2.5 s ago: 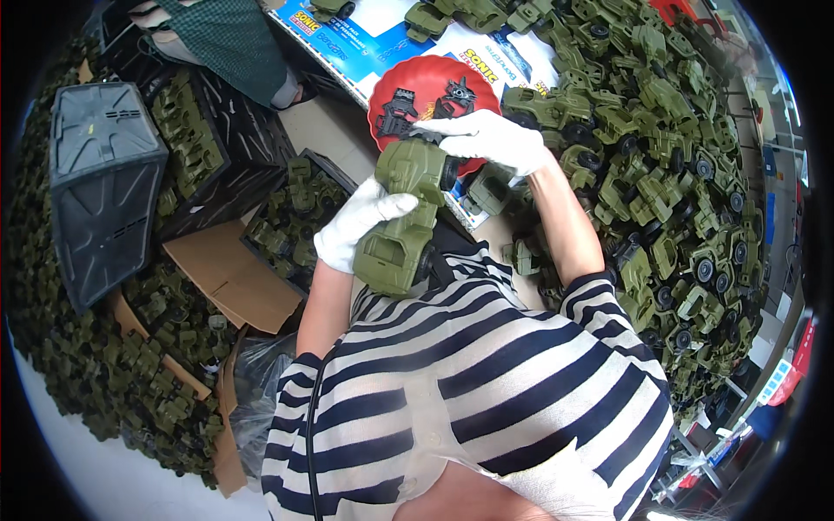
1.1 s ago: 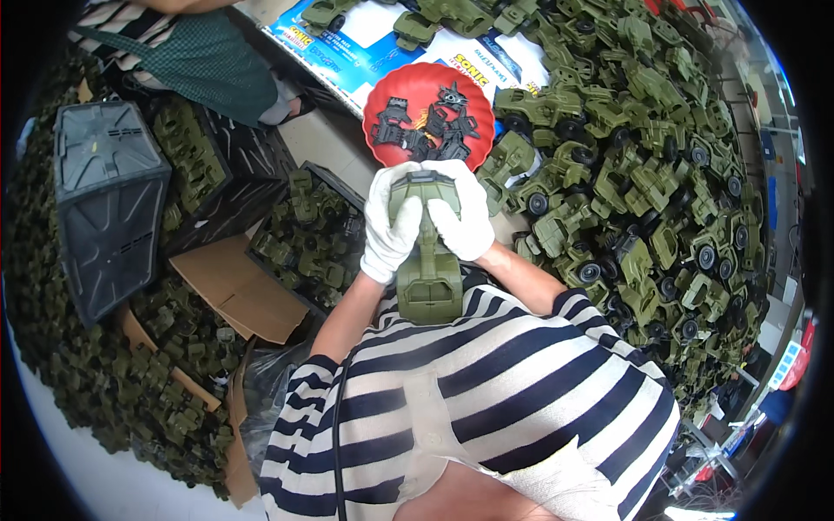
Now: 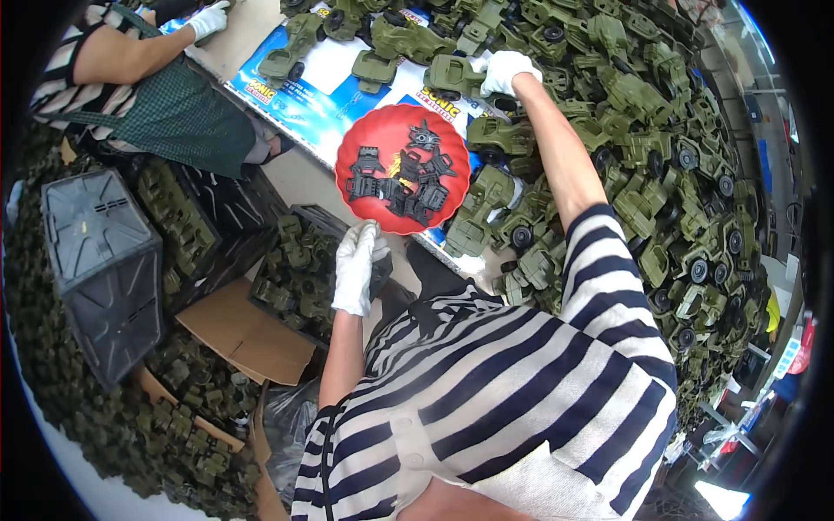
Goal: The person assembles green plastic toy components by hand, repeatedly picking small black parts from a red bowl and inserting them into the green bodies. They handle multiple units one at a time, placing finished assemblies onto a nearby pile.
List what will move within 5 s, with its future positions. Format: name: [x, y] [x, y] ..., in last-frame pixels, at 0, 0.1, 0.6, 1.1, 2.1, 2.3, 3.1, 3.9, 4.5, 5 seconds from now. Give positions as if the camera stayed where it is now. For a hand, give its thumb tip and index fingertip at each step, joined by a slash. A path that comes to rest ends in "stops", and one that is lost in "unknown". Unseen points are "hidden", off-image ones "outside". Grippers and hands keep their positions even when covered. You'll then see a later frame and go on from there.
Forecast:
green toy jeep: [461, 77] [458, 72] [392, 286] [374, 285] [393, 289] [396, 288] [394, 299] [410, 315] [657, 122] hidden
black plastic bumper part: hidden hidden [429, 168] [409, 156] [403, 220] [396, 214] [401, 219] [394, 264] hidden hidden
left hand: [370, 226]/[375, 221] [365, 218]/[366, 207] [397, 266]/[390, 222] [380, 274]/[372, 234] [390, 295]/[395, 223] [394, 289]/[396, 224] [405, 287]/[399, 227] [386, 304]/[386, 231] [324, 219]/[339, 208] [373, 239]/[378, 234]
right hand: [489, 93]/[480, 69] [487, 90]/[479, 71] [395, 258]/[373, 225] [412, 138]/[410, 136] [422, 224]/[387, 191] [419, 212]/[393, 194] [425, 214]/[400, 201] [405, 288]/[402, 235] [700, 101]/[727, 112] [381, 47]/[424, 39]

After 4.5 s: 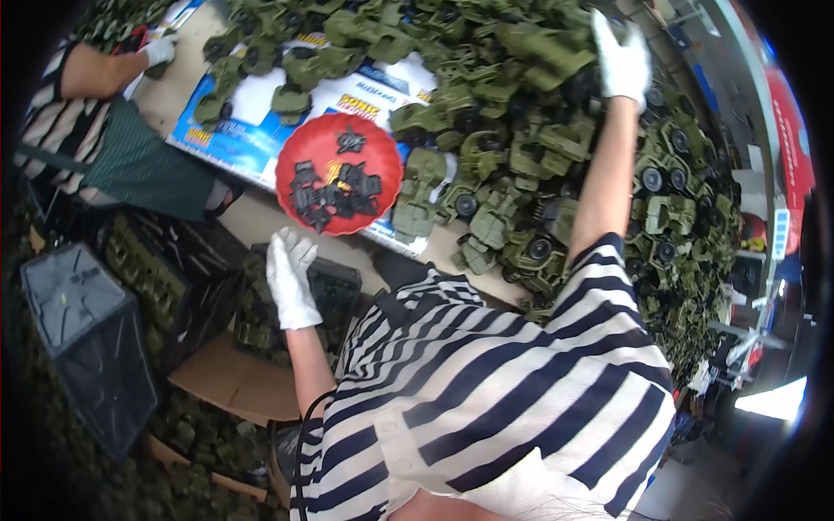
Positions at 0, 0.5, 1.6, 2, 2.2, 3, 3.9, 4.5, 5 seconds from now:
green toy jeep: hidden [304, 62] [324, 290] [326, 292] [325, 294] [340, 300] [341, 301] [358, 295] [365, 299]
black plastic bumper part: [305, 173] [305, 173] [305, 173] [299, 175] [306, 168] [319, 210] [323, 221] [315, 237] [324, 242]
left hand: [272, 239]/[286, 229] [323, 249]/[328, 244] [343, 294]/[261, 258] [331, 282]/[270, 261] [334, 284]/[278, 256] [340, 283]/[332, 244] [328, 282]/[336, 247] [351, 287]/[296, 233] [329, 255]/[318, 236]
right hand: [586, 19]/[620, 21] [291, 72]/[330, 56] [341, 241]/[343, 255] [302, 169]/[307, 160] [305, 162]/[309, 155] [333, 211]/[313, 201] [343, 215]/[318, 217] [332, 215]/[311, 225] [341, 253]/[331, 226]

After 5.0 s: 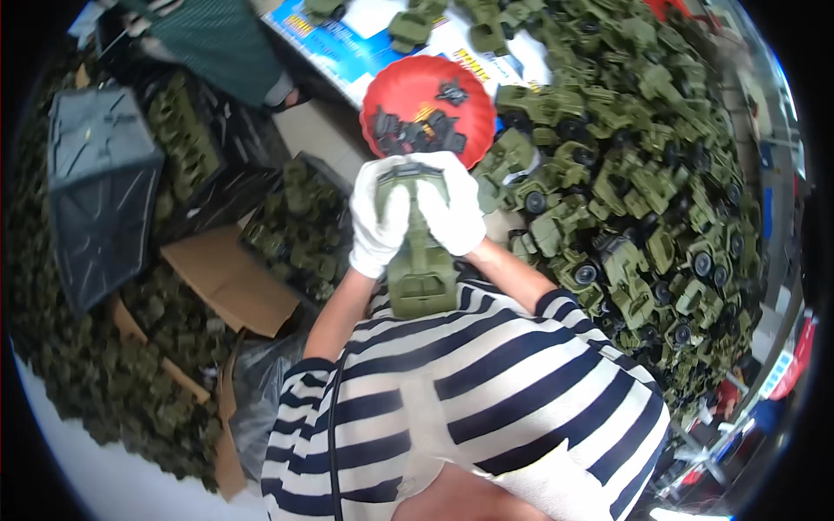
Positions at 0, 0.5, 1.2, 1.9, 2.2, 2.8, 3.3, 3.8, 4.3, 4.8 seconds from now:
green toy jeep: [418, 245] [693, 108] hidden hidden hidden hidden hidden hidden hidden hidden
green toy jeep: [486, 23] [486, 23] [491, 31] [361, 223] [382, 223] [397, 233] [396, 242] [398, 239] [414, 227] [407, 239]
black plastic bumper part: [386, 125] [386, 125] [386, 125] [388, 117] [392, 131] [439, 131] [423, 149] [420, 149] [407, 150] [396, 167]
left hand: [404, 186]/[398, 163] [357, 153]/[369, 150] [385, 164]/[363, 142] [369, 205]/[355, 179] [389, 211]/[390, 176] [421, 230]/[410, 171] [417, 232]/[417, 181] [420, 222]/[419, 178] [440, 217]/[392, 160] [403, 210]/[384, 156]
right hand: [415, 190]/[418, 159] [739, 90]/[755, 107] [496, 53]/[502, 40] [384, 105]/[393, 103] [402, 121]/[401, 107] [447, 150]/[437, 112] [441, 162]/[417, 146] [445, 159]/[417, 142] [437, 144]/[407, 143] [409, 203]/[405, 154]

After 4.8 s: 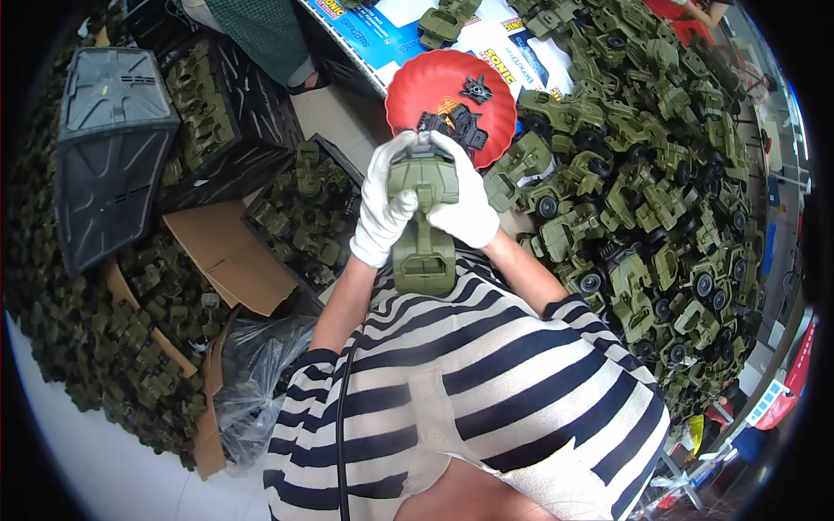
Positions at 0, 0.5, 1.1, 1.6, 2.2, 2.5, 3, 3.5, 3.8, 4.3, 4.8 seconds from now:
green toy jeep: [424, 224] [451, 188] hidden hidden hidden hidden hidden hidden hidden hidden hidden
green toy jeep: [446, 22] [446, 22] [446, 22] outside [355, 208] [373, 207] [405, 213] [404, 223] [404, 221] [422, 208] [434, 239]
black plastic bumper part: [422, 151] [471, 114] hidden hidden hidden hidden hidden hidden hidden hidden hidden
black plastic bumper part: hidden hidden [417, 138] [417, 138] [418, 135] [426, 120] [439, 136] [431, 143] [431, 139] [426, 127] [426, 163]
left hand: [425, 194]/[409, 141] [426, 134]/[425, 105] [395, 134]/[395, 128] [352, 149]/[352, 143] [367, 193]/[345, 163] [389, 197]/[367, 159] [426, 209]/[422, 150] [424, 211]/[427, 164] [420, 203]/[425, 164] [439, 196]/[420, 149] [418, 202]/[415, 152]
right hand: [429, 190]/[431, 142] [486, 130]/[493, 110] [580, 64]/[596, 53] [436, 7]/[451, 14] [410, 150]/[419, 126] [429, 118]/[426, 110] [451, 156]/[428, 122] [452, 150]/[425, 132] [451, 149]/[424, 136] [451, 127]/[421, 130] [430, 204]/[433, 154]

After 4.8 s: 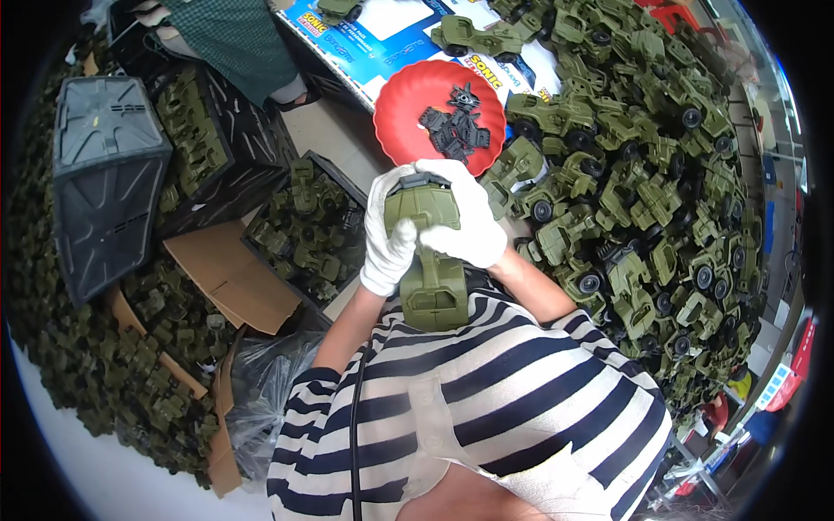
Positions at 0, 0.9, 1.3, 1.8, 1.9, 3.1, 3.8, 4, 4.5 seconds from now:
green toy jeep: [476, 39] [458, 38] [469, 36] [468, 23] [467, 20] [390, 229] [403, 233] stops
black plastic bumper part: [434, 121] [434, 121] [434, 121] [434, 121] [434, 121] [447, 105] [434, 140] [430, 145] [428, 152]
left hand: [411, 221]/[406, 168] [389, 164]/[394, 162] [365, 154]/[371, 151] [331, 184]/[335, 180] [331, 176]/[336, 173] [402, 226]/[392, 177] [418, 227]/[420, 175] stops
right hand: [424, 220]/[423, 170] [488, 40]/[483, 21] [490, 20]/[481, 5] [486, 19]/[483, 10] [484, 30]/[483, 6] [434, 97]/[442, 100] [449, 149]/[423, 132] [453, 149]/[423, 136] [450, 160]/[419, 148]

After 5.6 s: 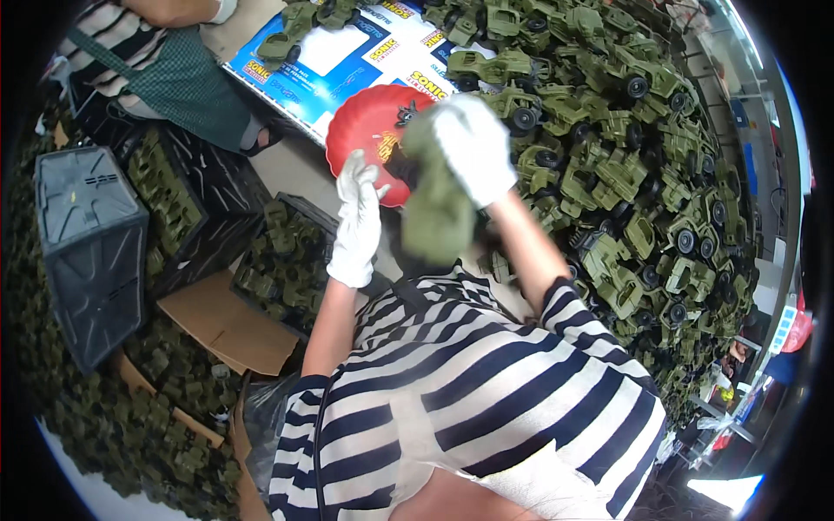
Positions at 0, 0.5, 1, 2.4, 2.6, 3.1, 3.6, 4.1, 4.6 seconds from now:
green toy jeep: [287, 36] [287, 36] [287, 36] [357, 215] [357, 255] [364, 249] [383, 262] [386, 268] [390, 267]
black plastic bumper part: [408, 115] [416, 116] [409, 119] [413, 117] [413, 117] [395, 114] [385, 184] [375, 190] [378, 193]
left hand: [361, 181]/[362, 162] [353, 200]/[350, 194] [335, 191]/[334, 189] [366, 240]/[327, 193] [375, 238]/[359, 202] [364, 236]/[343, 195] [370, 248]/[376, 207] [366, 258]/[376, 219] [378, 259]/[376, 215]
right hand: [444, 125]/[451, 107] [414, 117]/[420, 113] [412, 120]/[417, 116] [363, 149]/[360, 134] [356, 183]/[354, 169] [386, 119]/[399, 113] [401, 187]/[375, 175] [398, 200]/[372, 185] [398, 202]/[372, 186]

